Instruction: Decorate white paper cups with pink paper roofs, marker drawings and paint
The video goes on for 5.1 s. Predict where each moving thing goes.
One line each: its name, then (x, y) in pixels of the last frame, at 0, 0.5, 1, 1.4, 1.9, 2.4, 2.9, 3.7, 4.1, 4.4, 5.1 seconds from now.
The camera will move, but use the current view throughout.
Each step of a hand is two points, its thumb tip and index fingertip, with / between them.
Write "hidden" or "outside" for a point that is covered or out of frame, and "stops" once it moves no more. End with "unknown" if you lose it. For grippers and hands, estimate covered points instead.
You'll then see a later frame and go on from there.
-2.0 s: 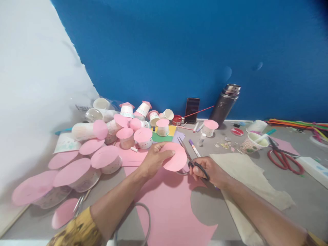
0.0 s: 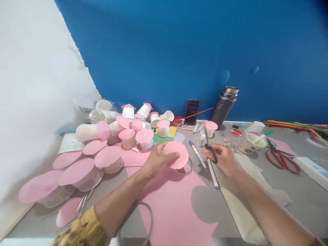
pink paper circle: (175, 155) (178, 158) (180, 158) (180, 157) (181, 150) (182, 153) (182, 154) (184, 157) (185, 158) stops
black-handled scissors: (209, 145) (219, 161) (241, 167) (190, 156) (195, 155) (196, 155) (197, 152) (196, 154) (192, 155) (192, 153) (198, 148)
left hand: (182, 155)/(179, 147) (182, 160)/(183, 154) (181, 159)/(179, 153) (182, 157)/(180, 153) (188, 162)/(188, 151) (184, 157)/(181, 146) (185, 154)/(182, 153) (184, 154)/(182, 158) (184, 156)/(182, 162) (187, 159)/(183, 168) (187, 165)/(181, 171)
right hand: (201, 150)/(204, 155) (214, 166)/(225, 173) (234, 171)/(243, 177) (196, 161)/(186, 148) (188, 159)/(191, 155) (188, 160)/(191, 154) (189, 157)/(191, 152) (190, 158)/(192, 155) (187, 162)/(187, 158) (183, 162)/(187, 156) (188, 158)/(191, 153)

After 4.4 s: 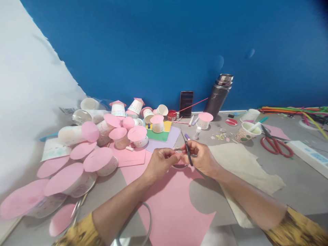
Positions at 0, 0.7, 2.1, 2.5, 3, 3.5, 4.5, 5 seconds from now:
pink paper circle: (180, 157) (180, 155) (180, 155) (178, 155) (180, 152) (177, 148) (161, 135) (165, 138)
black-handled scissors: (187, 148) (193, 142) (187, 154) (188, 154) (191, 153) (198, 144) (185, 157) (185, 159)
left hand: (182, 155)/(179, 164) (183, 161)/(177, 167) (179, 161)/(175, 167) (180, 162)/(177, 156) (171, 158)/(170, 147) (173, 152)/(170, 158) (158, 138)/(159, 142) (163, 140)/(164, 144)
right hand: (178, 158)/(182, 151) (182, 154)/(186, 148) (185, 162)/(189, 158) (186, 162)/(190, 158) (189, 159)/(192, 156) (188, 151)/(190, 143) (178, 167)/(185, 168) (178, 171)/(186, 173)

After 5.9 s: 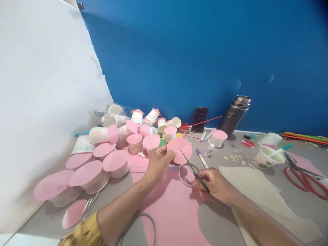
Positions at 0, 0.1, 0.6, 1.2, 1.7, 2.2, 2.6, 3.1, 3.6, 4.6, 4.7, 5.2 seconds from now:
pink paper circle: (179, 150) (179, 150) (179, 150) (179, 151) (179, 149) (188, 160) (190, 164) (200, 176) (203, 182) (184, 154) (185, 155) (183, 148)
black-handled scissors: (196, 174) (196, 174) (196, 175) (196, 175) (196, 172) (215, 161) (211, 158) hidden hidden (239, 173) (240, 174) (246, 178)
left hand: (176, 152)/(174, 159) (177, 152)/(176, 157) (179, 151)/(178, 156) (180, 150)/(176, 157) (177, 150)/(178, 155) (184, 160)/(183, 165) (189, 163)/(189, 167) (200, 175)/(201, 176) (201, 180)/(202, 181) (183, 155)/(181, 161) (183, 155)/(181, 161) (181, 150)/(178, 153)
right hand: (188, 183)/(201, 194) (187, 182)/(201, 194) (188, 183)/(200, 193) (188, 182)/(201, 193) (189, 186)/(198, 189) (201, 168)/(201, 164) (200, 167)/(202, 165) (197, 184)/(203, 185) (203, 191)/(201, 191) (242, 173)/(234, 168) (222, 167)/(215, 155) (191, 145)/(194, 152)

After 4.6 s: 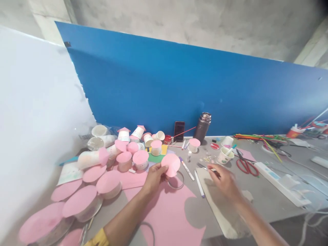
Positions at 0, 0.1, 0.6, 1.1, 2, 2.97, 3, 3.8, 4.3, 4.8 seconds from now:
pink paper circle: (171, 164) (171, 165) (169, 159) (172, 168) (172, 171) (171, 171) (171, 171) (170, 171) (168, 169) (164, 167)
white glue stick: (189, 156) (189, 156) (189, 156) (189, 156) (189, 156) (189, 156) (189, 156) (189, 156) (191, 155) (183, 161)
left hand: (170, 165)/(169, 170) (170, 165)/(169, 170) (169, 162)/(166, 164) (175, 168)/(174, 169) (175, 172)/(175, 172) (176, 172)/(177, 176) (176, 173)/(177, 176) (175, 170)/(175, 175) (173, 170)/(171, 171) (169, 166)/(169, 164)
right hand: (210, 170)/(206, 167) (198, 169)/(193, 160) (175, 156)/(178, 161) (173, 164)/(176, 167) (174, 173)/(181, 179) (178, 170)/(181, 177) (178, 170)/(181, 177) (177, 171)/(180, 177) (191, 155)/(191, 152) (182, 162)/(180, 160)

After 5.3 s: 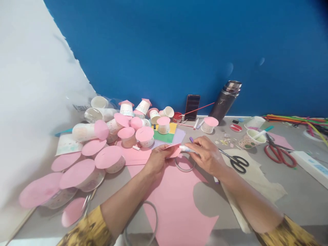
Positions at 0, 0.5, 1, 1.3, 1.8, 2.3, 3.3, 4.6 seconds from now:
pink paper circle: (173, 150) (174, 148) (175, 151) (175, 151) (177, 151) (173, 149) (178, 152) (182, 151)
white glue stick: (187, 149) (184, 154) (186, 154) (187, 153) (186, 155) (195, 145) (195, 149) (201, 145)
left hand: (178, 148)/(179, 146) (175, 155)/(170, 155) (178, 154)/(173, 156) (178, 153)/(174, 156) (178, 155)/(175, 158) (175, 150)/(176, 148) (180, 153)/(179, 155) (183, 155)/(183, 152)
right hand: (191, 149)/(184, 146) (185, 154)/(183, 155) (184, 155)/(180, 153) (184, 154)/(183, 158) (186, 152)/(191, 164) (189, 152)/(189, 149) (184, 151)/(189, 158) (192, 149)/(193, 151)

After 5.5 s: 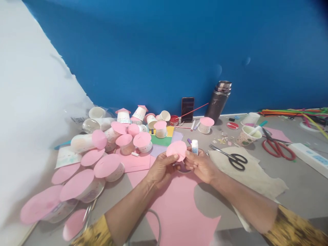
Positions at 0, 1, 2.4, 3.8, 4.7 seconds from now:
pink paper circle: (177, 151) (170, 148) (170, 148) (177, 152) (178, 150)
white glue stick: (195, 148) (182, 158) (183, 158) (196, 150) (194, 150)
left hand: (181, 155)/(183, 153) (179, 154)/(178, 154) (179, 154)/(177, 155) (182, 157)/(180, 157) (183, 157)/(182, 161)
right hand: (185, 152)/(187, 155) (182, 156)/(189, 166) (182, 153)/(189, 170) (183, 152)/(192, 160) (183, 153)/(193, 163)

